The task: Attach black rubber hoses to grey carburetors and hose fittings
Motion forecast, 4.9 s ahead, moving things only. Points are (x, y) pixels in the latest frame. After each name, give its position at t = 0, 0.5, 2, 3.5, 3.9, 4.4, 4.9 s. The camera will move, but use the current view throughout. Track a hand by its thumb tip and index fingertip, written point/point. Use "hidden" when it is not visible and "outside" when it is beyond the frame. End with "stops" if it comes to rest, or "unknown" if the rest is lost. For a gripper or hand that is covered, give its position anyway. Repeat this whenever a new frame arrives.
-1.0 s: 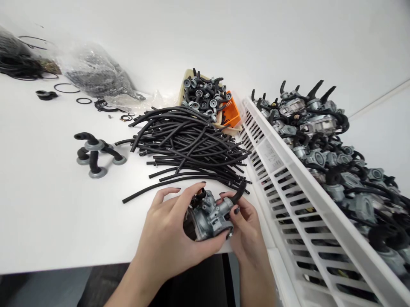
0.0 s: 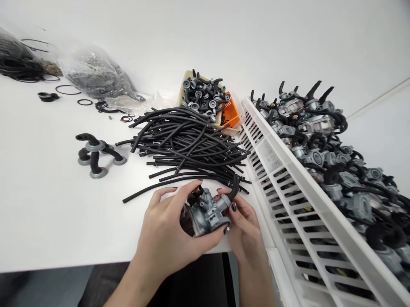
grey carburetor: (205, 213) (208, 215) (207, 216) (182, 199) (182, 210) stops
left hand: (213, 218)/(202, 184) (216, 221)/(205, 186) (213, 222)/(204, 185) (179, 185)/(172, 172) (181, 194)/(175, 177) (187, 199)/(177, 178) (189, 200)/(176, 178)
right hand: (231, 202)/(222, 191) (227, 203)/(224, 196) (229, 206)/(222, 197) (231, 196)/(226, 197) (205, 159)/(194, 143) (193, 162)/(192, 159) (196, 161)/(193, 158)

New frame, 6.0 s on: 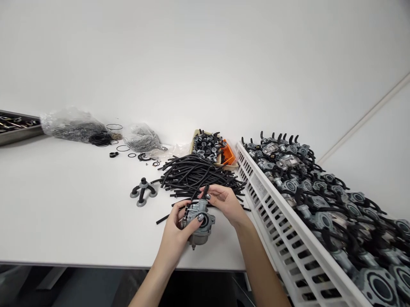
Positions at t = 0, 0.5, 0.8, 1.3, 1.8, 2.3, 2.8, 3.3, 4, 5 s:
grey carburetor: (198, 223) (181, 213) (173, 215) (176, 213) (177, 211) (175, 213) (173, 214) (173, 214) (174, 213) (176, 214)
black rubber hose: hidden hidden (189, 161) (243, 138) (243, 146) (255, 183) (256, 193) (246, 187) (214, 204) (247, 243)
left hand: (202, 213)/(192, 203) (168, 202)/(175, 199) (152, 202)/(175, 197) (161, 202)/(178, 197) (160, 204)/(171, 194) (160, 205)/(172, 198) (160, 204)/(170, 198) (160, 204)/(171, 198) (161, 204)/(172, 198) (167, 203)/(174, 200)
right hand: (205, 196)/(200, 189) (217, 168)/(213, 164) (204, 159)/(201, 157) (262, 141)/(272, 137) (273, 166)/(289, 173) (273, 198)/(286, 207) (273, 207)/(285, 211) (234, 208)/(250, 198) (231, 205)/(229, 203) (211, 221)/(206, 221)

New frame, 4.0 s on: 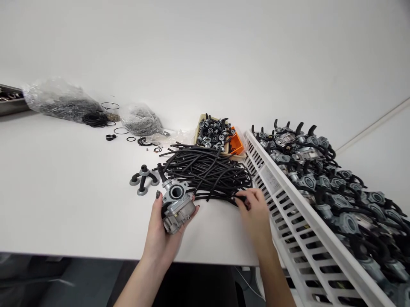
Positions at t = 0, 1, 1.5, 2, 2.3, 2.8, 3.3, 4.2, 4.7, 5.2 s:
grey carburetor: (178, 205) (180, 206) (185, 205) (186, 205) (186, 205) (194, 215) (201, 220) (202, 223) (205, 229) (205, 237)
black rubber hose: (221, 196) (264, 246) (257, 252) (249, 260) (242, 263) (234, 210) (229, 209) (219, 210) (218, 212) (218, 230)
left hand: (164, 194)/(176, 188) (170, 194)/(178, 191) (181, 194)/(183, 192) (185, 194)/(179, 186) (183, 194)/(183, 192) (196, 205)/(194, 190) (204, 211)/(201, 195) (201, 211)/(200, 196) (201, 211)/(202, 205) (194, 208)/(195, 215)
right hand: (240, 199)/(238, 196) (221, 217)/(215, 217) (211, 219)/(205, 219) (205, 221)/(198, 219) (203, 224)/(197, 222) (223, 215)/(218, 212) (217, 217)/(217, 213) (216, 219)/(218, 208) (228, 231)/(225, 196) (230, 244)/(222, 193)

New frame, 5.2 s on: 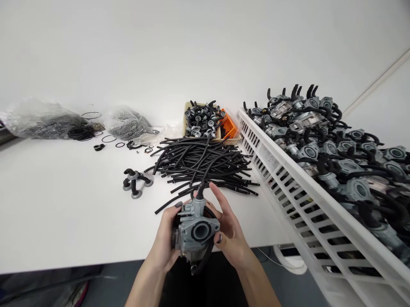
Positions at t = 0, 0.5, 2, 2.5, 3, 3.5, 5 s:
grey carburetor: (197, 231) (199, 239) hidden (183, 207) (182, 206) (182, 206) (182, 217)
black rubber hose: (210, 222) (207, 218) hidden (200, 219) (199, 222) (200, 219) (191, 229)
right hand: (218, 237)/(211, 184) (223, 255)/(210, 186) (230, 204)/(223, 201) (217, 229)/(201, 220) (214, 223)/(202, 222) (212, 220)/(202, 219) (224, 200)/(216, 190)

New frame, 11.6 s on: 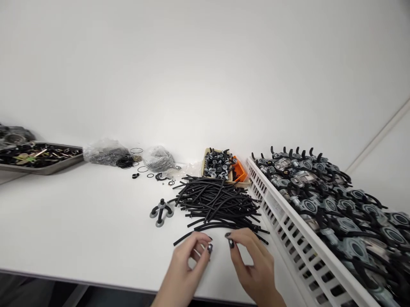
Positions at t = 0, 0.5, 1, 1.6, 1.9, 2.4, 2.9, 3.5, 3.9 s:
grey fitting with black elbow: (162, 204) (163, 197) (206, 201) (195, 199) (183, 213) (182, 219) (173, 217) stops
left hand: (204, 240)/(207, 240) (162, 197)/(164, 192) (205, 198)/(207, 193) (188, 190)/(191, 191) (171, 184)/(168, 188) (160, 221)/(147, 219) (160, 220)/(153, 221) (155, 216)/(153, 219) (154, 213)/(154, 208)
right hand: (236, 245)/(227, 242) (231, 232)/(225, 232) (210, 202)/(204, 192) (198, 202)/(194, 195) (186, 215)/(182, 211) (178, 221)/(175, 218) (171, 220)/(169, 219) (178, 214)/(172, 212) (178, 214)/(167, 215)

